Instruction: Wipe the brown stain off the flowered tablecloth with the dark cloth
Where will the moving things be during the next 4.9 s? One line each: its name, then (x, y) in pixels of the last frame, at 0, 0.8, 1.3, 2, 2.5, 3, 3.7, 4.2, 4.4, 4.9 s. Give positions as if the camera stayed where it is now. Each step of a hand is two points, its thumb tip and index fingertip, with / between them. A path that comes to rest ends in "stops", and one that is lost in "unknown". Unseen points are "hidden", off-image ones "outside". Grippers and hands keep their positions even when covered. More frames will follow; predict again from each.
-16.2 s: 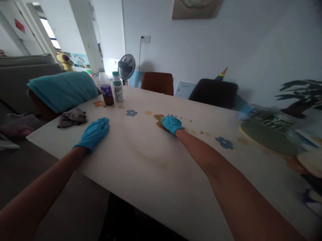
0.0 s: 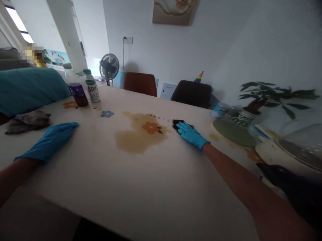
dark cloth: (178, 125) (132, 195) (59, 152) (81, 115) (58, 135) (64, 148) (64, 167) (69, 167) (55, 153) (74, 122)
right hand: (178, 129)/(174, 123) (135, 229)/(114, 218) (47, 166)/(42, 160) (67, 117)/(71, 113) (30, 159)/(25, 148) (36, 179)/(20, 168) (64, 189)/(48, 179) (61, 192)/(54, 175) (45, 171)/(39, 157) (65, 127)/(67, 121)

